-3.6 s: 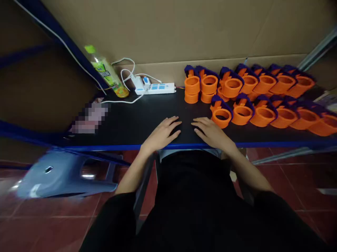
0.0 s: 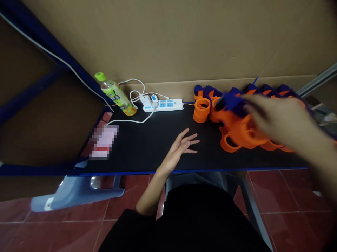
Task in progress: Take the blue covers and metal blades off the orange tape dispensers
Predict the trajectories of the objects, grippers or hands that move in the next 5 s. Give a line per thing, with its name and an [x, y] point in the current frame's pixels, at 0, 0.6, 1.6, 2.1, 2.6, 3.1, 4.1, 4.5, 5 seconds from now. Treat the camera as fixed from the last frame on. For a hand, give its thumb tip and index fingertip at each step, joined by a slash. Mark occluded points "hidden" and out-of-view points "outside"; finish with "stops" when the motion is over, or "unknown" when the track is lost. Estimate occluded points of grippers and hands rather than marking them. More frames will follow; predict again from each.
orange tape dispenser: [243, 126] [177, 155] [162, 145] [153, 155] [160, 151] [166, 148] [166, 150] [164, 153] [150, 146]
flat blue cover: [238, 106] hidden [173, 132] [137, 135] stops
small blue end cap: [231, 98] [168, 133] [147, 127] [138, 132] [153, 121] [165, 125] [171, 119] [173, 118] [173, 118]
metal blade: hidden hidden hidden hidden hidden [156, 126] [164, 126] [170, 129] [173, 134]
left hand: [190, 141]/[191, 129] [173, 133]/[173, 134] [151, 127]/[157, 127] [142, 131]/[149, 130] unknown
right hand: [260, 103]/[258, 91] [182, 141]/[179, 139] [174, 124]/[176, 130] [142, 130]/[141, 125] [158, 119]/[157, 119] [167, 129]/[168, 125] [169, 116]/[167, 118] [172, 128]/[173, 130] [177, 133]/[178, 134]

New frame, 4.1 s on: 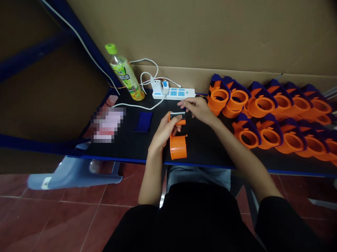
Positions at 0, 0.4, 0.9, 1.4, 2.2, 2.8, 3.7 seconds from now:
orange tape dispenser: [177, 139] [176, 142] [159, 133] [160, 134] [164, 137] [153, 131] [173, 128]
metal blade: [177, 113] [183, 117] [184, 123] [178, 131] [181, 139] stops
small black insert: hidden hidden [159, 109] [159, 110] [169, 112] [178, 129] hidden
left hand: [183, 115]/[178, 120] [189, 119]/[181, 125] [157, 104]/[154, 113] [156, 104]/[154, 113] [168, 109]/[165, 117] [143, 104]/[149, 112] [147, 105]/[159, 111]
right hand: [182, 103]/[179, 106] [185, 117]/[185, 119] [189, 123]/[189, 125] [181, 133]/[183, 133] [178, 122]/[176, 119] [179, 130]/[177, 126] [176, 142]/[172, 115]

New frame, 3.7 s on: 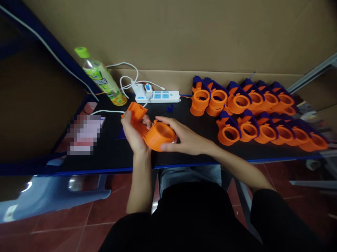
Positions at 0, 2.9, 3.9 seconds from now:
orange tape dispenser: [154, 130] [215, 131] [215, 131]
orange tape dispenser: [289, 110] [299, 58] [183, 136]
small blue end cap: hidden [298, 21] [169, 114]
left hand: [127, 109]/[141, 115] [152, 109]/[168, 109] [176, 113]/[169, 118]
right hand: [160, 144]/[156, 118] [278, 75]/[288, 81] [186, 120]/[184, 121]

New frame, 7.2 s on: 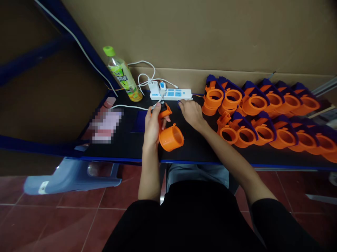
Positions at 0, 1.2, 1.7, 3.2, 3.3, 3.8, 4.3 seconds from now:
orange tape dispenser: [169, 131] [159, 138] [160, 132] [156, 131] [154, 131] [156, 126] [161, 122]
metal blade: [156, 104] [186, 119] [176, 139] stops
small black insert: [164, 108] [166, 116] [160, 110] [182, 116] [185, 126] [185, 133] [185, 133]
left hand: [160, 99]/[162, 111] [167, 110]/[163, 117] [159, 105]/[156, 114] [156, 108]/[156, 112] [148, 106]/[150, 111] [145, 104]/[148, 108] [149, 103]/[150, 106]
right hand: [180, 102]/[179, 101] [186, 119]/[189, 121] [178, 141]/[182, 140] [184, 119]/[182, 116] [188, 126]/[186, 123] [187, 135]/[184, 132] [188, 129]/[183, 126]

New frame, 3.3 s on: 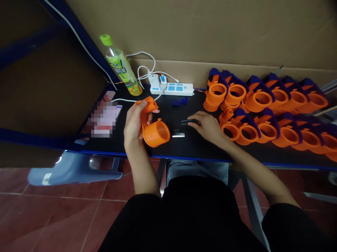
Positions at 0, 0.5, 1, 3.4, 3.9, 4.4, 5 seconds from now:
orange tape dispenser: [154, 126] [156, 122] [161, 117] hidden hidden hidden [313, 107]
orange tape dispenser: [315, 99] [315, 99] [315, 99] [315, 99] [315, 101] [312, 71] [184, 121]
flat blue cover: hidden hidden [317, 88] [317, 88] [316, 70] [316, 52] hidden
small blue end cap: hidden hidden hidden hidden hidden [318, 35] [164, 102]
small black insert: [186, 122] [185, 129] [186, 130] [185, 127] [186, 130] [186, 130] hidden
left hand: [148, 100]/[150, 105] [145, 98]/[147, 103] [148, 97]/[150, 100] [186, 131]/[186, 129] [188, 124]/[186, 130] [180, 105]/[183, 104] [170, 96]/[174, 100]
right hand: [189, 122]/[187, 120] [187, 132]/[184, 128] [189, 126]/[183, 122] unknown

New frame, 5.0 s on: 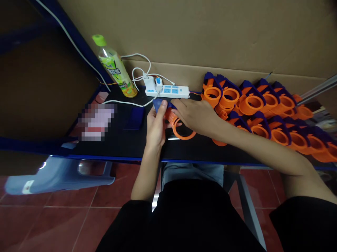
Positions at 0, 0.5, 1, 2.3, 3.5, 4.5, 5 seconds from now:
orange tape dispenser: [180, 123] [178, 126] [180, 126] [171, 126] [167, 125] [168, 132] [156, 125]
flat blue cover: hidden hidden [185, 112] [131, 117] [131, 117] [131, 117] hidden
small blue end cap: [160, 104] [161, 103] [156, 103] [148, 104] [186, 79] [177, 95] [172, 104]
metal blade: hidden hidden hidden hidden [148, 100] [170, 104] [176, 138]
left hand: [166, 99]/[170, 103] [165, 100]/[170, 107] [159, 98]/[170, 103] [137, 96]/[164, 97] [153, 95]/[152, 107] [173, 106]/[172, 110] [138, 92]/[146, 104]
right hand: [176, 108]/[173, 106] [172, 106]/[174, 108] [180, 98]/[183, 99] [158, 86]/[155, 90] [183, 93]/[179, 92] [172, 103]/[174, 105] [179, 137]/[181, 136]

